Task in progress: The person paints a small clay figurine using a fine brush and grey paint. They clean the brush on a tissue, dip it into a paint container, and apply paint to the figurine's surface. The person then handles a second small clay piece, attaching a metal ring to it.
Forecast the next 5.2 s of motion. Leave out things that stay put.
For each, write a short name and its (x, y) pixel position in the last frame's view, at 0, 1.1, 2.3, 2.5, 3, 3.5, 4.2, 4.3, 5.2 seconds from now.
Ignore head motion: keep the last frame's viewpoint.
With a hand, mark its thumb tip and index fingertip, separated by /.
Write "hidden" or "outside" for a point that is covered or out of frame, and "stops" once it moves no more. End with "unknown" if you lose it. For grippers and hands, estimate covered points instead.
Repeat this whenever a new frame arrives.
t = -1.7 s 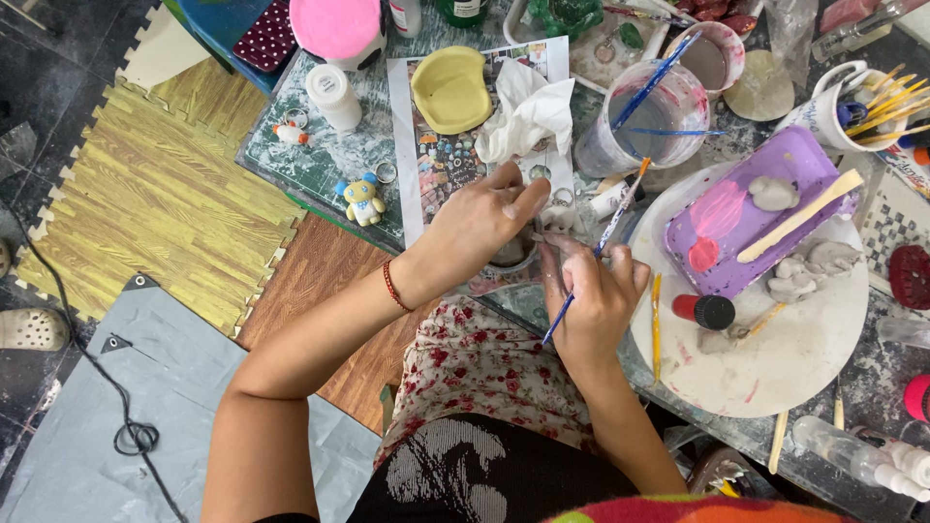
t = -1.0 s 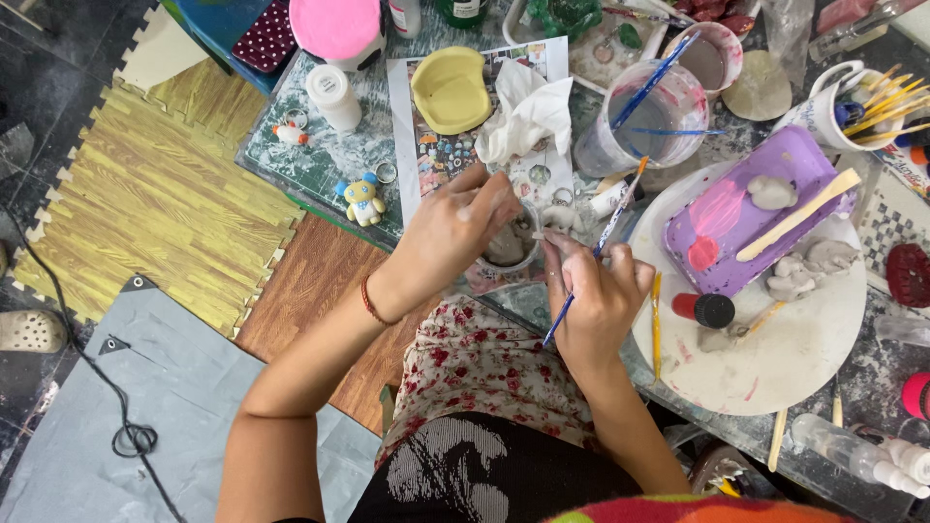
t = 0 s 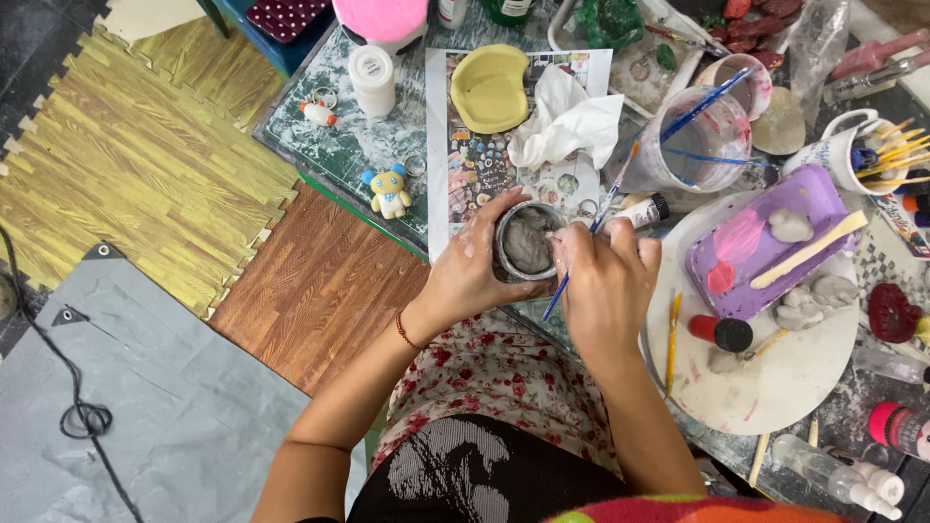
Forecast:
blue-handled paintbrush with orange bristles: (593, 230) (669, 282) (611, 235) (622, 238) (616, 242) (609, 249) (825, 418) (839, 434) (851, 454)
left hand: (541, 288)/(514, 192) (547, 290)/(507, 190) (545, 288)/(507, 189) (547, 289)/(507, 190) (547, 289)/(508, 189) (547, 286)/(513, 192) (725, 401)/(740, 378) (757, 416)/(770, 391) (767, 404)/(784, 377)
right hand: (555, 244)/(564, 243) (634, 266)/(638, 258) (595, 233)/(588, 231) (596, 227)/(595, 230) (592, 232)/(589, 233) (591, 240)/(591, 238) (884, 424)/(831, 416) (903, 444)/(849, 435) (860, 455)/(889, 440)

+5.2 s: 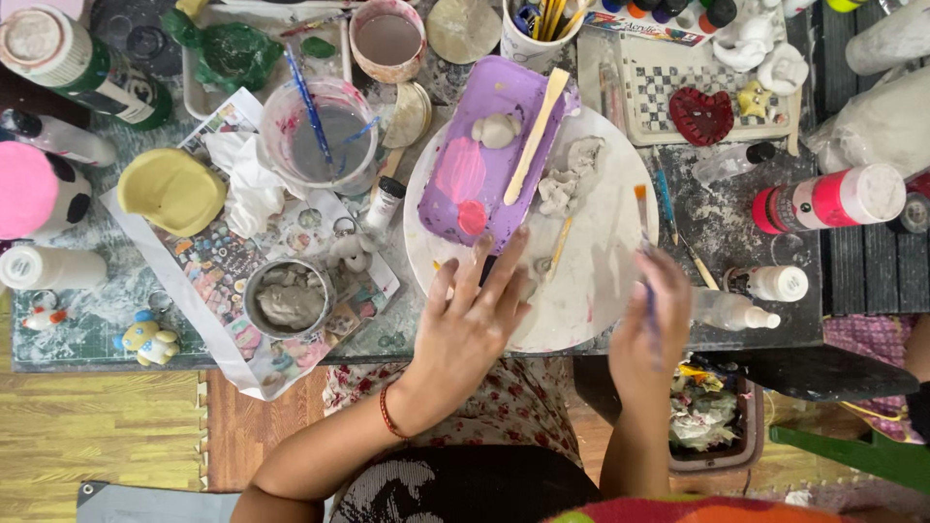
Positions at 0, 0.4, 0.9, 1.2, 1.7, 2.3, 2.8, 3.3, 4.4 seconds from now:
blue-handled paintbrush with orange bristles: (650, 283) (546, 300) (546, 300) (546, 300) (546, 300) (546, 300) (546, 300) (546, 300) (556, 294)
rounded grey clay figurine: (496, 129) (496, 129) (496, 129) (496, 129) (496, 129) (496, 129) (547, 124) (545, 231) (422, 272)
small grey clay piece: hidden hidden (458, 311) (433, 290) (462, 289) hidden hidden hidden (504, 296)
left hand: (519, 307)/(511, 275) (508, 308)/(516, 293) (487, 328)/(463, 290) (457, 304)/(419, 278) (480, 296)/(483, 271) (485, 323)/(519, 275) (531, 326)/(532, 295) (512, 320)/(487, 233) (441, 317)/(418, 267)
right hand: (640, 287)/(642, 260) (605, 294)/(604, 250) (499, 297)/(516, 272) (503, 294)/(516, 274) (537, 289)/(548, 261) (546, 260)/(552, 222) (532, 156)/(558, 111) (532, 275)/(562, 230) (593, 305)/(577, 286)

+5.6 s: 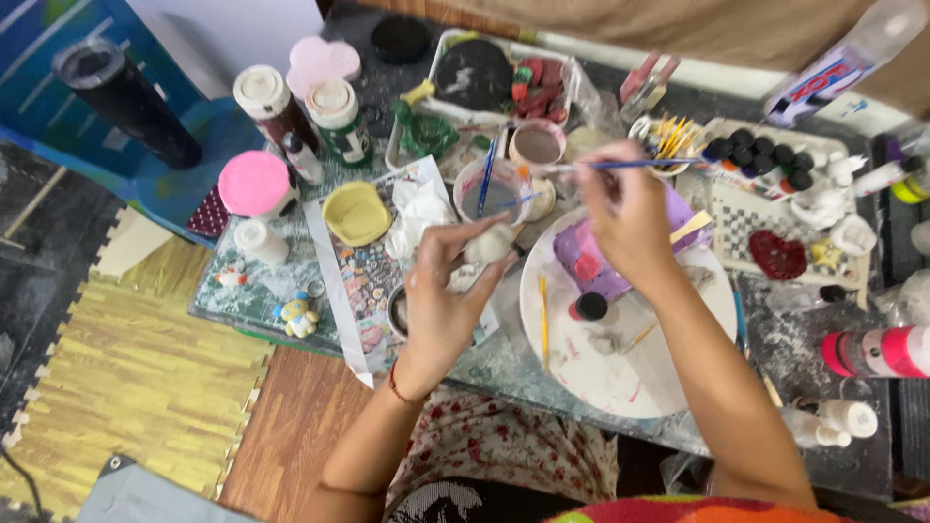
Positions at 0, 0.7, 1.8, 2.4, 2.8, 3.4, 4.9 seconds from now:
blue-handled paintbrush with orange bristles: (618, 164) outside (790, 335) (929, 354) (831, 358) outside (869, 350)
rounded grey clay figurine: (490, 244) (806, 196) (800, 190) (819, 206) (807, 195) (821, 205) (802, 181)
left hand: (508, 260)/(481, 224) (786, 227)/(834, 162) (781, 224)/(828, 161) (792, 244)/(849, 169) (785, 238)/(833, 160) (815, 238)/(859, 159) (770, 218)/(832, 143)
right hand: (583, 174)/(588, 172) (843, 414)/outside (786, 310)/(812, 288) outside (802, 352)/(819, 330) outside (843, 310)/(841, 286)

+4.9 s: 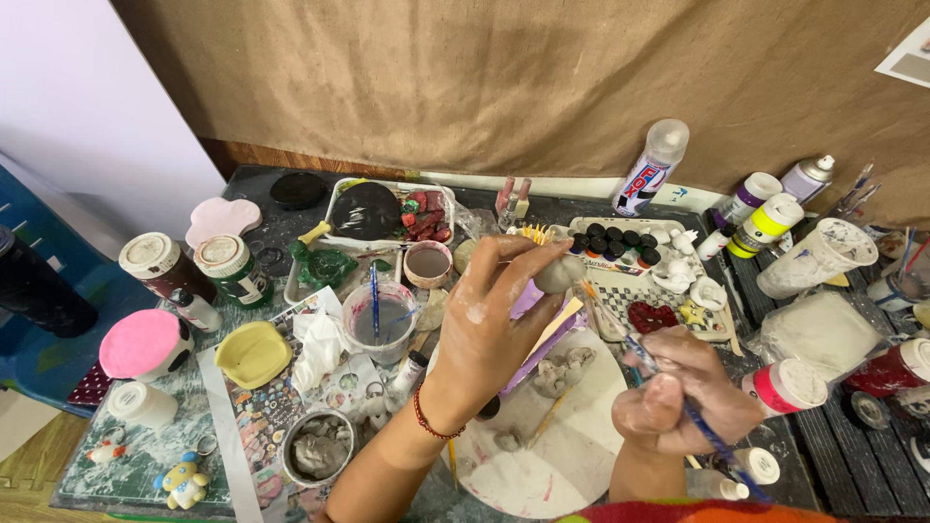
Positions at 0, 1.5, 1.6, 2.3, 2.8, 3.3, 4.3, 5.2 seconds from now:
blue-handled paintbrush with orange bristles: (676, 392) (657, 386) (678, 393) (690, 398) (660, 396) (658, 391) (596, 418) (643, 398)
rounded grey clay figurine: (559, 272) (555, 271) (554, 271) (560, 273) (561, 274) (562, 273) (539, 286) (525, 286)
left hand: (558, 301)/(562, 243) (562, 294)/(548, 248) (559, 295)/(549, 246) (577, 302)/(563, 248) (565, 300)/(559, 250) (553, 291)/(560, 249) (477, 250)/(549, 216) (509, 248)/(556, 233)
right hand: (630, 365)/(639, 342) (633, 359)/(645, 348) (661, 379)/(693, 358) (687, 385)/(708, 374) (656, 383)/(668, 373) (646, 367)/(667, 357) (589, 395)/(604, 389) (630, 372)/(622, 356)

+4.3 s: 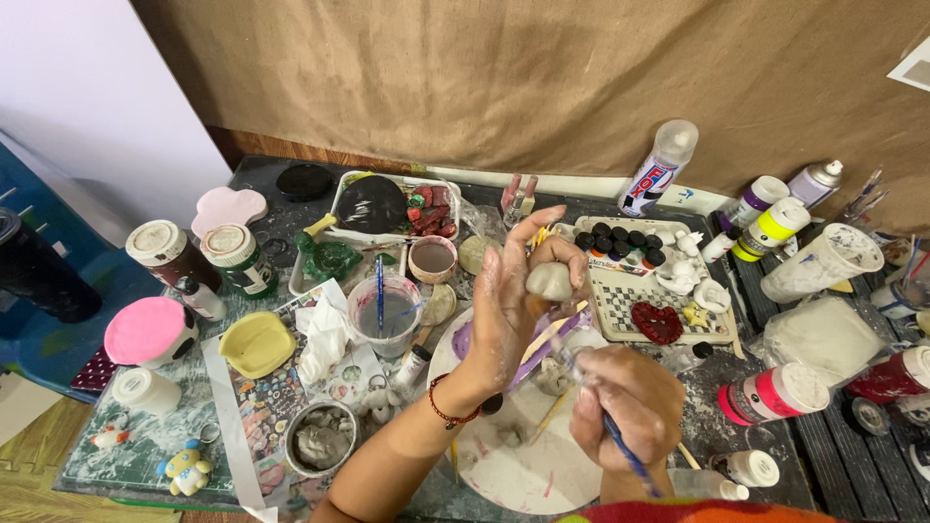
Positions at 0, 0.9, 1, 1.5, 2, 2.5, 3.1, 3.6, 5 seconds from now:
blue-handled paintbrush with orange bristles: (603, 414) (650, 395) (642, 387) (633, 406) (655, 386) (640, 400) (654, 390) (641, 395) (688, 343)
rounded grey clay figurine: (549, 282) (535, 281) (538, 287) (538, 287) (527, 281) (527, 281) (525, 282) (527, 288) (595, 303)
left hand: (489, 243)/(560, 212) (521, 243)/(567, 229) (528, 245)/(575, 234) (542, 258)/(561, 213) (537, 255)/(551, 197) (544, 261)/(550, 196) (543, 264)/(550, 197) (537, 260)/(552, 203) (577, 331)/(600, 246)
right hand: (596, 391)/(610, 386) (639, 369)/(630, 353) (610, 355)/(617, 344) (602, 372)/(602, 374) (624, 350)/(614, 344) (612, 361)/(626, 359) (630, 351)/(624, 336) (620, 368)/(617, 367) (587, 323)/(654, 352)

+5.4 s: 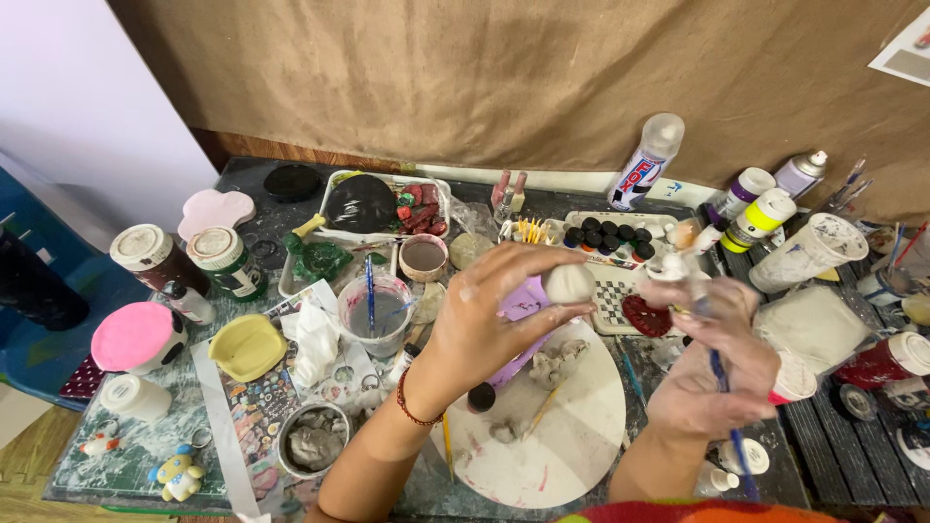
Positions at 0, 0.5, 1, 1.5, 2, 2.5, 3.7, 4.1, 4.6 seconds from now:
blue-handled paintbrush with orange bristles: (718, 363) (708, 396) (726, 345) (635, 390) (726, 374) (679, 411) (657, 396) (663, 385) (697, 380)
rounded grey clay figurine: (568, 285) (558, 272) (562, 267) (559, 265) (559, 268) (562, 279) (559, 290) stops
left hand: (579, 315)/(578, 255) (576, 296)/(558, 248) (582, 288)/(563, 244) (571, 286)/(559, 242) (584, 286)/(561, 244) (571, 305)/(578, 257) (563, 320)/(587, 272) (562, 318)/(583, 268) (563, 324)/(591, 278)
right hand: (716, 374)/(691, 314) (651, 357)/(647, 338) (678, 305)/(684, 309) (613, 344)/(598, 326) (682, 314)/(688, 317) (634, 360)/(623, 355) (620, 361)/(611, 333) (642, 353)/(660, 343) (642, 336)/(645, 329)

